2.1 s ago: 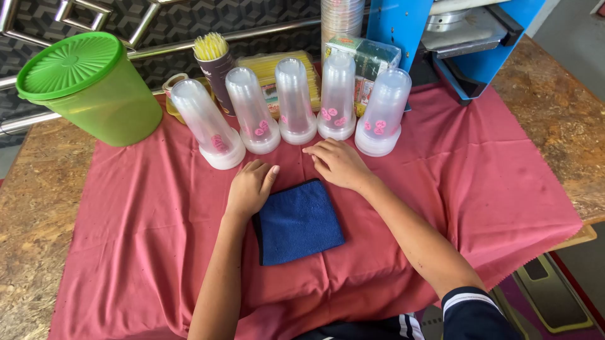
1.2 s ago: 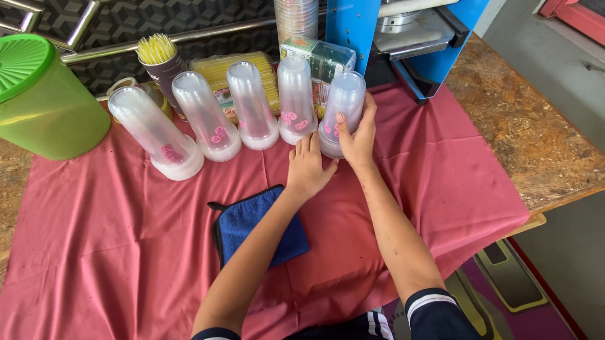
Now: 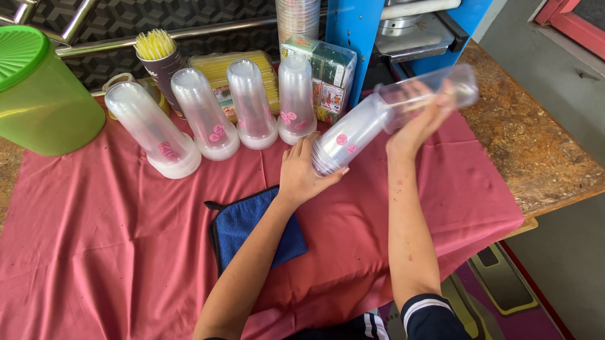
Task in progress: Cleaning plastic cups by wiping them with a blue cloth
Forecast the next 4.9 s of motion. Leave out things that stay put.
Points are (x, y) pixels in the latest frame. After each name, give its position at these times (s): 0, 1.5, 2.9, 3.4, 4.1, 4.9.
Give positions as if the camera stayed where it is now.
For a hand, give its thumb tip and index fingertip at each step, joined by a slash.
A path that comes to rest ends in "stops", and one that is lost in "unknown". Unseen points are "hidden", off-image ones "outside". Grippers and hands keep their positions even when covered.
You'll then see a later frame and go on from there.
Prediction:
stack of clear plastic cups: (350, 135) (339, 118) stops
single clear plastic cup: (425, 96) (350, 113) (180, 154) (195, 155) (223, 164) (238, 169)
blue cloth: (253, 227) (253, 227) (253, 227) (253, 227) (254, 194) (270, 193)
left hand: (345, 174)/(319, 135) (341, 191)/(309, 135) (138, 151)/(181, 134) (158, 147)/(210, 158) (185, 148)/(236, 139) (199, 154)/(244, 144)
right hand: (448, 99)/(451, 84) (392, 109)/(363, 80) (285, 239)/(277, 232) (292, 268)/(275, 241) (266, 179)/(254, 164) (268, 157)/(256, 149)

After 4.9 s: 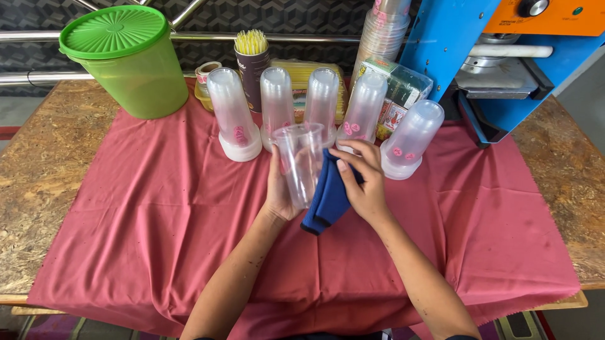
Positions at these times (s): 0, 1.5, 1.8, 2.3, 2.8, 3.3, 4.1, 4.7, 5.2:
single clear plastic cup: (302, 165) (302, 186) (294, 178) (297, 172) (307, 179) (301, 171) (278, 157) (287, 164) (298, 170)
blue cloth: (328, 194) (337, 200) (333, 206) (334, 187) (337, 178) (330, 185) (306, 197) (311, 183) (322, 177)
left hand: (273, 143)/(313, 144) (274, 180)/(321, 151) (262, 166)/(312, 147) (279, 144)/(308, 152) (291, 144)/(320, 166) (280, 140)/(306, 157) (258, 139)/(295, 147) (265, 138)/(301, 147) (282, 140)/(302, 143)
right hand: (341, 160)/(331, 149) (330, 208)/(319, 166) (323, 190)/(314, 165) (334, 174)/(337, 153) (343, 164)/(334, 153) (327, 176)/(318, 163) (298, 209)/(291, 177) (317, 183)/(300, 164) (326, 175)/(310, 153)

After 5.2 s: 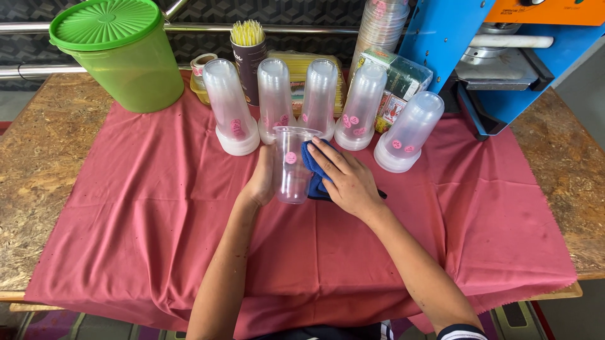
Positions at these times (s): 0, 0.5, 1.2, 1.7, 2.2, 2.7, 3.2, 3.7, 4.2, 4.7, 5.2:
single clear plastic cup: (295, 165) (296, 162) (282, 153) (282, 153) (295, 163) (299, 164) (292, 161) (289, 160) (300, 167) (294, 167) (290, 165)
blue cloth: (320, 172) (317, 170) (307, 184) (306, 184) (316, 174) (321, 169) (312, 178) (307, 185) (318, 173) (315, 175) (306, 186)
left hand: (278, 134)/(299, 137) (285, 138)/(294, 140) (267, 133)/(285, 138) (270, 133)/(289, 140) (281, 139)/(303, 147) (287, 140)/(292, 148) (282, 137)/(296, 143) (273, 137)/(297, 140) (293, 141)/(295, 149) (285, 133)/(307, 148) (277, 133)/(288, 140)
right hand: (323, 170)/(307, 147) (322, 169)/(305, 147) (312, 187)/(291, 165) (312, 185)/(288, 174) (321, 173)/(300, 162) (327, 170)/(307, 150) (317, 179)/(296, 163) (312, 188)/(289, 172) (323, 177)/(303, 157) (318, 176)/(298, 158) (312, 192)/(290, 173)

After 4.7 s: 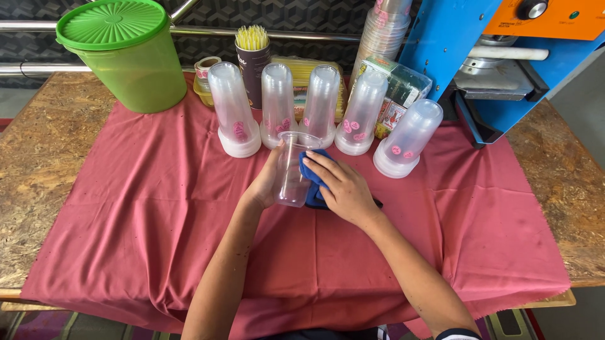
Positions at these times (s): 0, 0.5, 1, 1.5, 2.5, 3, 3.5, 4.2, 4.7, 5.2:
single clear plastic cup: (296, 169) (292, 168) (294, 166) (300, 169) (291, 163) (281, 157) (296, 168) (300, 166) (299, 152) (307, 151)
blue cloth: (317, 178) (307, 189) (310, 189) (324, 175) (316, 182) (305, 193) (318, 182) (336, 170) (330, 181) (330, 180)
left hand: (288, 135)/(309, 151) (280, 136)/(290, 143) (289, 148)/(301, 156) (296, 148)/(300, 154) (278, 138)/(305, 146) (259, 137)/(288, 143) (284, 138)/(307, 150) (289, 140)/(292, 137) (321, 164)/(290, 132) (319, 164)/(291, 120)
right hand: (320, 179)/(301, 160) (313, 195)/(292, 175) (313, 196)/(294, 176) (325, 177)/(309, 156) (318, 183)/(302, 162) (307, 198)/(288, 179) (317, 184)/(302, 165) (343, 163)/(346, 138) (332, 170)/(326, 144) (331, 170)/(326, 145)

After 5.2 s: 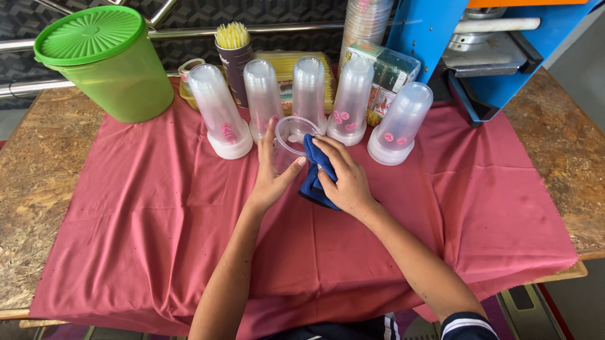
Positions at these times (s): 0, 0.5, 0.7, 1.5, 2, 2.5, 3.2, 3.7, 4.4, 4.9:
single clear plastic cup: (293, 147) (295, 150) (294, 150) (294, 154) (295, 155) (298, 150) (294, 140) (299, 145) (269, 135) (267, 137)
blue cloth: (319, 175) (318, 177) (319, 178) (318, 177) (319, 176) (316, 174) (304, 188) (308, 182) (324, 178) (324, 175)
left hand: (307, 160)/(275, 117) (291, 152)/(279, 127) (303, 158)/(270, 119) (288, 153)/(283, 131) (294, 153)/(291, 129) (296, 155)/(289, 128) (291, 163)/(270, 130) (295, 169)/(295, 135) (292, 152)/(254, 121) (244, 136)/(266, 130)
right hand: (320, 165)/(311, 140) (320, 166)/(309, 145) (322, 167)/(312, 144) (322, 166)/(310, 145) (323, 167)/(311, 146) (320, 167)/(309, 146) (305, 184)/(290, 169) (309, 176)/(294, 158) (327, 168)/(315, 146) (323, 165)/(322, 139)

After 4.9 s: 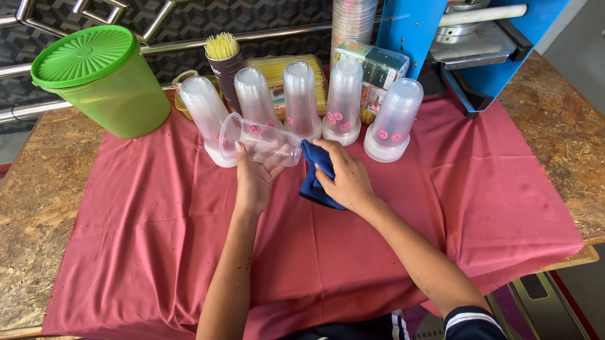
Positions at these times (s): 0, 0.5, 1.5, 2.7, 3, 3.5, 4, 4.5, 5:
single clear plastic cup: (260, 143) (275, 147) (275, 150) (252, 146) (250, 146) (249, 147) (249, 147) (245, 147) (250, 151)
blue cloth: (319, 177) (324, 189) (329, 202) (301, 180) (300, 179) (307, 174) (306, 183) (304, 184) (306, 192)
left hand: (237, 144)/(259, 136) (248, 145)/(280, 138) (248, 143)/(283, 138) (223, 142)/(255, 137) (222, 141)/(250, 133) (221, 141)/(249, 133) (220, 138)/(254, 132) (215, 140)/(249, 134) (223, 143)/(255, 136)
right hand: (317, 167)/(314, 142) (315, 173)/(311, 156) (312, 190)/(303, 176) (306, 186)/(303, 150) (300, 218)/(294, 178) (313, 197)/(312, 194) (307, 210)/(307, 203) (296, 229)/(297, 215) (292, 204)/(286, 176)

